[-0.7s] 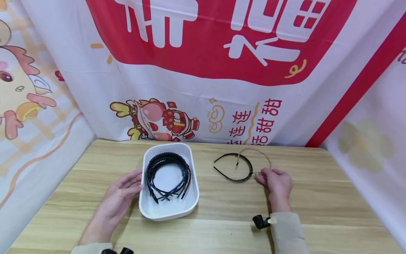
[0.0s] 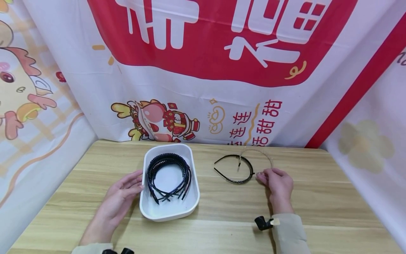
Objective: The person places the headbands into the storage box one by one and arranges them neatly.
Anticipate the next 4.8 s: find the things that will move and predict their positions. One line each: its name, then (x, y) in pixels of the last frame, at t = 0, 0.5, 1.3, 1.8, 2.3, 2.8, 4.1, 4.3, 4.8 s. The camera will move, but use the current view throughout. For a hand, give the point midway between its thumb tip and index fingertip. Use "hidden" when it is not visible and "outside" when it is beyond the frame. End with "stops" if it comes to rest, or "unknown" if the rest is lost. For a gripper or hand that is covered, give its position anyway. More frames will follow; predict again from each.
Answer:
thin gold beaded headband: (255, 162) (254, 158) (237, 160) (232, 161) (229, 161) (209, 160) (173, 169) (170, 170) (169, 171)
right hand: (266, 169) (263, 166) (247, 164) (243, 164) (240, 163) (222, 162) (189, 164) (186, 164) (184, 163)

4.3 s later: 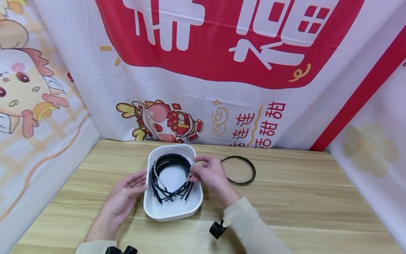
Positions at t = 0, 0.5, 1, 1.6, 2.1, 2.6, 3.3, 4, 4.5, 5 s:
right hand: (189, 164) (188, 163) (187, 165) (188, 166) (187, 166) (186, 168) (189, 164) (210, 164) (228, 173) (245, 175)

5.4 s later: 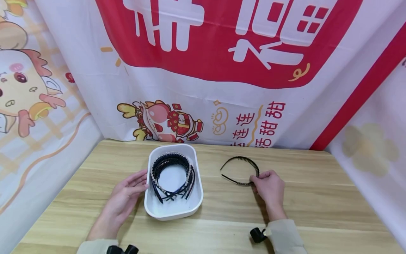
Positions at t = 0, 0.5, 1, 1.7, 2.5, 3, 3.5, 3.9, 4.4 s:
black toothed headband: (240, 171) (240, 171) (239, 173) (223, 160) (180, 163) (174, 166) (172, 170) stops
right hand: (253, 177) (254, 177) (252, 177) (237, 162) (196, 155) (188, 157) (185, 159) stops

